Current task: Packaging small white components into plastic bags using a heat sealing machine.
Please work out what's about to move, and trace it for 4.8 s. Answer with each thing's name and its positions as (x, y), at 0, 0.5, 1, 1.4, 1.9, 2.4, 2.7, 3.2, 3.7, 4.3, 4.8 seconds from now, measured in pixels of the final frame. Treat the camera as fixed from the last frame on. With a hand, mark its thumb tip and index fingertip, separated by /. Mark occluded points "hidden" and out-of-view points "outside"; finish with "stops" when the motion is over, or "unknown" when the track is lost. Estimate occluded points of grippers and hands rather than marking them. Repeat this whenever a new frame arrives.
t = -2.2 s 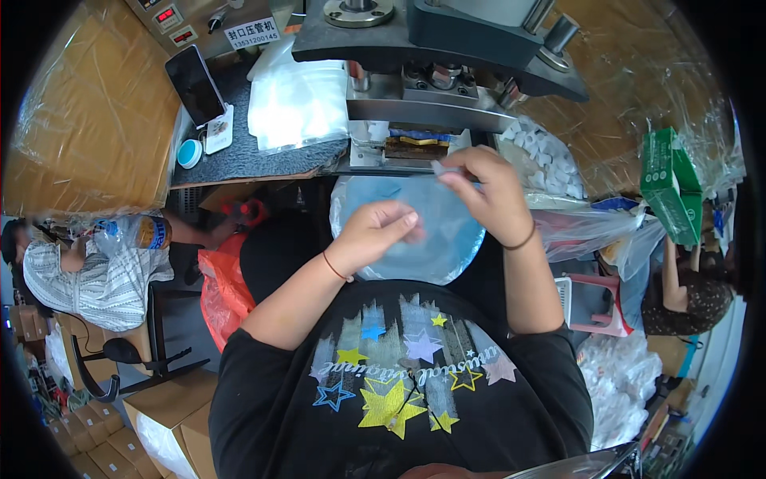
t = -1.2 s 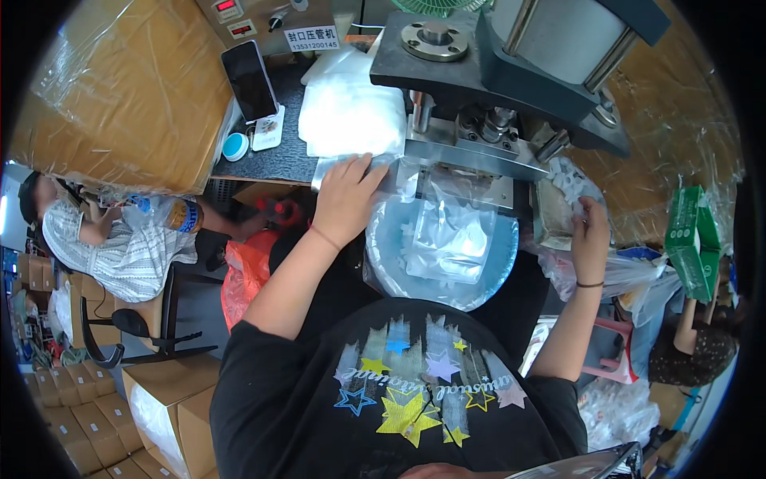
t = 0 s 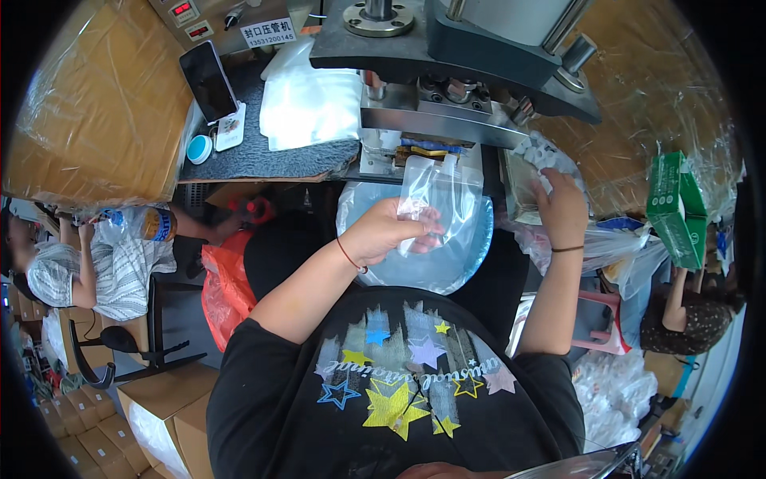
clear plastic pouch: (439, 206) (454, 249) (437, 226) (422, 214) (422, 214) hidden hidden hidden hidden hidden hidden
clear plastic pouch: hidden hidden hidden (392, 148) (402, 188) (448, 252) (437, 215) (421, 209) hidden hidden hidden
clear plastic pouch: hidden hidden hidden hidden hidden hidden hidden (314, 123) (422, 214) (449, 264) (427, 224)
small white plastic spout: (450, 163) (473, 204) (445, 167) hidden hidden hidden hidden hidden hidden hidden hidden
small white plastic spout: (545, 182) (545, 181) (545, 180) (545, 180) (516, 194) (470, 216) (443, 165) hidden hidden hidden hidden
small white plastic spout: hidden hidden hidden hidden hidden hidden hidden hidden (462, 196) (470, 219) hidden
left hand: (431, 226)/(437, 218) (437, 266)/(447, 259) (430, 236)/(438, 228) (374, 152)/(370, 137) (347, 191)/(351, 190) (436, 251)/(444, 255) (425, 231)/(434, 224) (334, 141)/(320, 108) (382, 214)/(382, 212) (440, 268)/(447, 270) (412, 202)/(419, 200)
right hand: (539, 184)/(545, 177) (478, 196)/(473, 189) (542, 181)/(549, 172) (543, 183)/(549, 170) (481, 202)/(481, 192) (475, 209)/(468, 198) (535, 178)/(534, 164) (536, 175)/(539, 162) (470, 200)/(466, 187) (477, 214)/(473, 209) (528, 184)/(530, 169)

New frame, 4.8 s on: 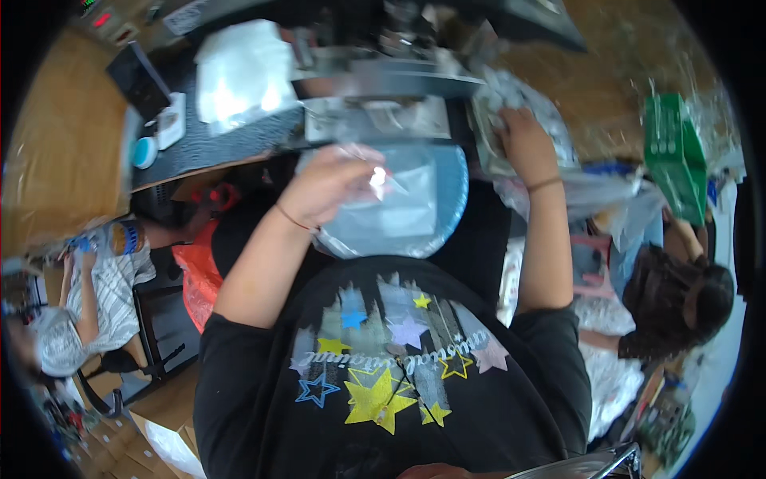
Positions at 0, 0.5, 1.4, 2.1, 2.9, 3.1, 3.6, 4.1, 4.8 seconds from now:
clear plastic pouch: (393, 186) (388, 182) (377, 193) hidden hidden hidden hidden hidden hidden
clear plastic pouch: hidden hidden (249, 99) (400, 199) (388, 160) (388, 160) hidden hidden hidden
clear plastic pouch: hidden hidden hidden (253, 114) (253, 114) (264, 133) (400, 193) (423, 212) (430, 216)
small white plastic spout: hidden (507, 118) (512, 116) (402, 150) hidden hidden hidden hidden hidden
small white plastic spout: hidden hidden hidden hidden hidden (515, 121) (394, 141) (443, 174) (443, 176)
left hand: (371, 165)/(380, 161) (369, 162)/(379, 162) (284, 114)/(268, 80) (382, 201)/(389, 203) (313, 117)/(294, 99) (278, 138)/(271, 117) (368, 199)/(370, 197) (402, 209)/(411, 215) (410, 223)/(417, 215)
right hand: (503, 129)/(503, 113) (508, 124)/(509, 108) (512, 127)/(515, 113) (416, 156)/(414, 145) (504, 123)/(507, 105) (513, 124)/(517, 112) (414, 149)/(414, 134) (452, 164)/(449, 162) (478, 156)/(467, 138)

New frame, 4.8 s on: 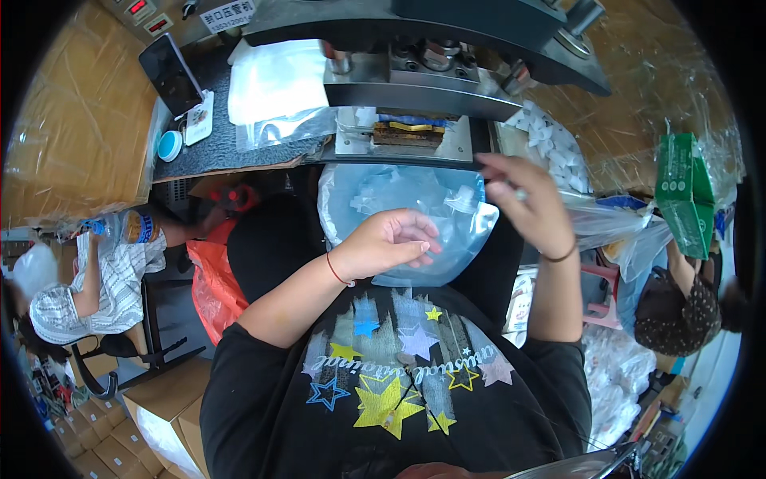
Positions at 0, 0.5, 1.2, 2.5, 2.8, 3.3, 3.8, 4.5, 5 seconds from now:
clear plastic pouch: (445, 237) (438, 239) (413, 181) hidden hidden hidden hidden hidden hidden
clear plastic pouch: (284, 125) (284, 125) (277, 123) (434, 247) (443, 250) (439, 250) (403, 189) (396, 182) (439, 271)
small white plastic spout: (521, 194) hidden hidden (466, 200) (468, 211) (466, 210) (444, 176) (414, 136) (444, 194)
left hand: (426, 243)/(433, 235) (428, 252)/(435, 245) (322, 131)/(307, 104) (431, 243)/(440, 249) (435, 248)/(443, 255) (433, 248)/(442, 251) (395, 171)/(402, 161) (381, 204)/(389, 209) (400, 274)/(410, 271)
right hand: (496, 183)/(486, 165) (468, 185)/(463, 173) (530, 150)/(531, 134) (460, 190)/(465, 191) (467, 205)/(474, 201) (464, 214)/(466, 199) (522, 151)/(525, 134) (528, 162)/(533, 146) (457, 264)/(451, 250)

